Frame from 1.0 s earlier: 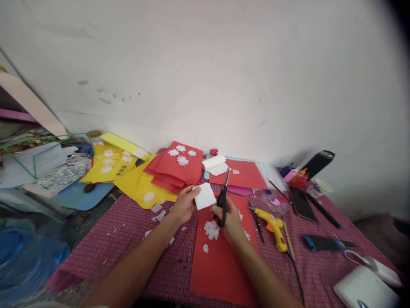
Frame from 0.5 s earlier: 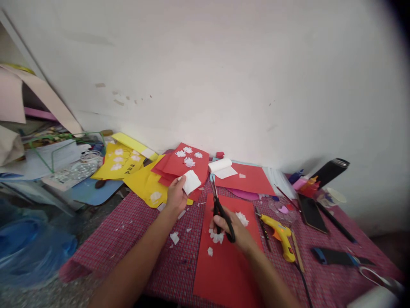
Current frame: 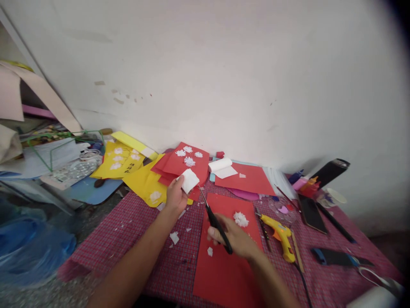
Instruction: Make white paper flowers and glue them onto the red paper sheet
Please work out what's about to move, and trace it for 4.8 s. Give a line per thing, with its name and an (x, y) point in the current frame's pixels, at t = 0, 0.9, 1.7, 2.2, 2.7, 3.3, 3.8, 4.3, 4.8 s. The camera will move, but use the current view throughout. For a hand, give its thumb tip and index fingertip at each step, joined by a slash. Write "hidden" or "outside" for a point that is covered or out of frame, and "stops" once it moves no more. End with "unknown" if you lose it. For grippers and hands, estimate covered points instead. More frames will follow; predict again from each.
folded white paper piece: (190, 181) (199, 188) (203, 186) (204, 186) (204, 188) (204, 186) (204, 186) (204, 187) (207, 189)
left hand: (185, 175)/(184, 176) (197, 182)/(195, 184) (204, 191)/(201, 179) (205, 192)/(203, 183) (205, 193)/(204, 183) (205, 192)/(202, 181) (204, 192)/(201, 181) (205, 193)/(202, 181) (207, 195)/(206, 184)
right hand: (207, 231)/(208, 227) (204, 228)/(207, 226) (208, 218)/(211, 223) stops

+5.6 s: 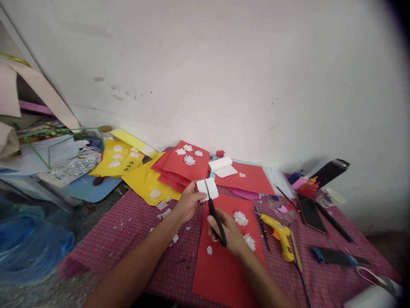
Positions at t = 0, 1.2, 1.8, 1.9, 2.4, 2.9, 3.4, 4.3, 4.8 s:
black-handled scissors: (213, 212) (213, 212) (213, 212) (213, 213) (214, 212) (218, 208) (230, 201) (242, 198) (234, 199)
folded white paper piece: (206, 189) (206, 193) (207, 196) (207, 196) (206, 196) (203, 197) (211, 206) (221, 208) (216, 204)
left hand: (208, 195)/(206, 185) (205, 188)/(200, 180) (208, 192)/(203, 182) (208, 192)/(203, 182) (208, 191)/(203, 182) (207, 190)/(202, 182) (216, 202)/(214, 188) (221, 212)/(222, 205) (215, 203)/(211, 202)
right hand: (208, 216)/(209, 220) (209, 216)/(212, 225) (207, 216)/(209, 221) (208, 215)/(210, 221) (208, 215)/(211, 222) (213, 210)/(213, 216) (219, 209)/(224, 199) (230, 204)/(235, 199) (223, 206)/(229, 200)

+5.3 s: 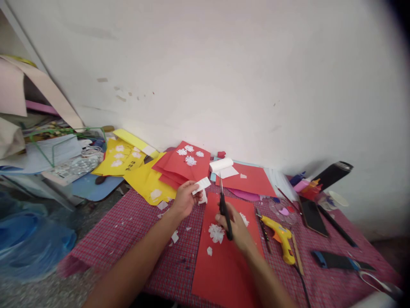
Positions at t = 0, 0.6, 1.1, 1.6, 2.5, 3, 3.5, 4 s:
black-handled scissors: (224, 207) (218, 210) (215, 213) stops
right hand: (216, 215)/(218, 207) (213, 219)/(214, 216) (212, 221)/(212, 217) stops

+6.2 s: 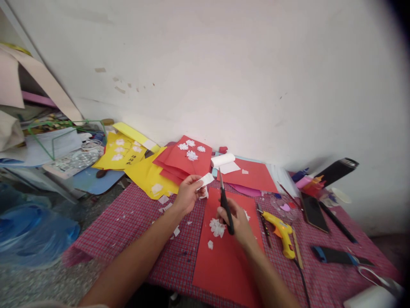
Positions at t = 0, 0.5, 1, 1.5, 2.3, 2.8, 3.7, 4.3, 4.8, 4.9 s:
black-handled scissors: (224, 201) (299, 201) (302, 200) (285, 195) (249, 191) (242, 193) (222, 203) (217, 208) stops
folded white paper piece: (205, 181) (208, 182) (197, 170) (203, 176) (210, 184) (211, 184) (199, 175) (202, 176) (208, 182) (209, 182)
left hand: (204, 181)/(201, 180) (207, 183)/(203, 181) (197, 175)/(192, 172) (203, 179)/(197, 176) (209, 185)/(206, 182) (209, 185)/(206, 183) (199, 177)/(195, 174) (201, 179)/(196, 174) (207, 184)/(203, 178) (207, 184)/(204, 178)
right hand: (219, 207)/(220, 204) (289, 200)/(286, 194) (288, 199)/(285, 193) (275, 196)/(272, 192) (239, 198)/(239, 194) (232, 200)/(234, 194) (217, 212)/(217, 205) (214, 217)/(213, 214) stops

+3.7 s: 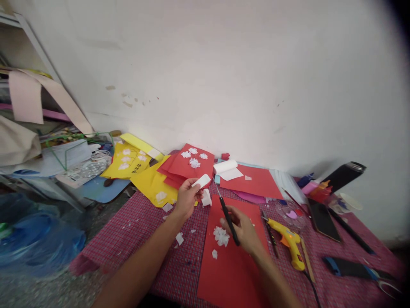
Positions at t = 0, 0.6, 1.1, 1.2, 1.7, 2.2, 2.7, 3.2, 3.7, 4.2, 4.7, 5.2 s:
folded white paper piece: (202, 182) (204, 183) (211, 189) (211, 189) (212, 190) (212, 190) (211, 190) (207, 191) (204, 190) (202, 186) (203, 183) (203, 182)
left hand: (201, 185)/(198, 181) (204, 186)/(199, 181) (210, 191)/(206, 185) (210, 191)/(206, 185) (210, 191)/(207, 186) (210, 192)/(206, 186) (210, 192)/(206, 186) (210, 192)/(206, 186) (208, 190)/(204, 185) (203, 191)/(201, 181) (203, 186)/(201, 179) (203, 185)/(201, 180)
right hand: (220, 219)/(220, 212) (217, 224)/(217, 221) (217, 222)/(217, 220) (217, 222)/(217, 220) (217, 222)/(217, 221) (217, 221)/(218, 222) (217, 220)/(219, 223) (216, 219)/(219, 224) (219, 217)/(221, 223) (218, 224)/(219, 213) (225, 226)/(220, 217) (225, 224)/(221, 215)

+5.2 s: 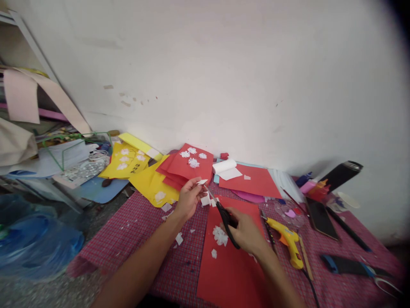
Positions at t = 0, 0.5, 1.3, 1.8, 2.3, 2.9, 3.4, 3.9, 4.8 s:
black-handled scissors: (222, 214) (222, 214) (221, 213) (222, 213) (225, 209) (231, 203) (233, 203) stops
folded white paper piece: (202, 182) (203, 183) (203, 182) (202, 182) (201, 183) (207, 189) (211, 193) (216, 201) (217, 199)
left hand: (202, 185)/(200, 180) (204, 186)/(202, 180) (202, 184)/(201, 181) (201, 183)/(201, 182) (198, 184)/(198, 183) (208, 191)/(205, 185) (213, 195)/(212, 194) (217, 199)/(217, 199) (218, 200)/(219, 196)
right hand: (225, 223)/(220, 215) (224, 223)/(221, 216) (225, 223)/(220, 215) (225, 222)/(220, 214) (226, 220)/(222, 208) (228, 212)/(228, 201) (228, 212)/(230, 198) (226, 210)/(227, 199) (227, 208)/(229, 198)

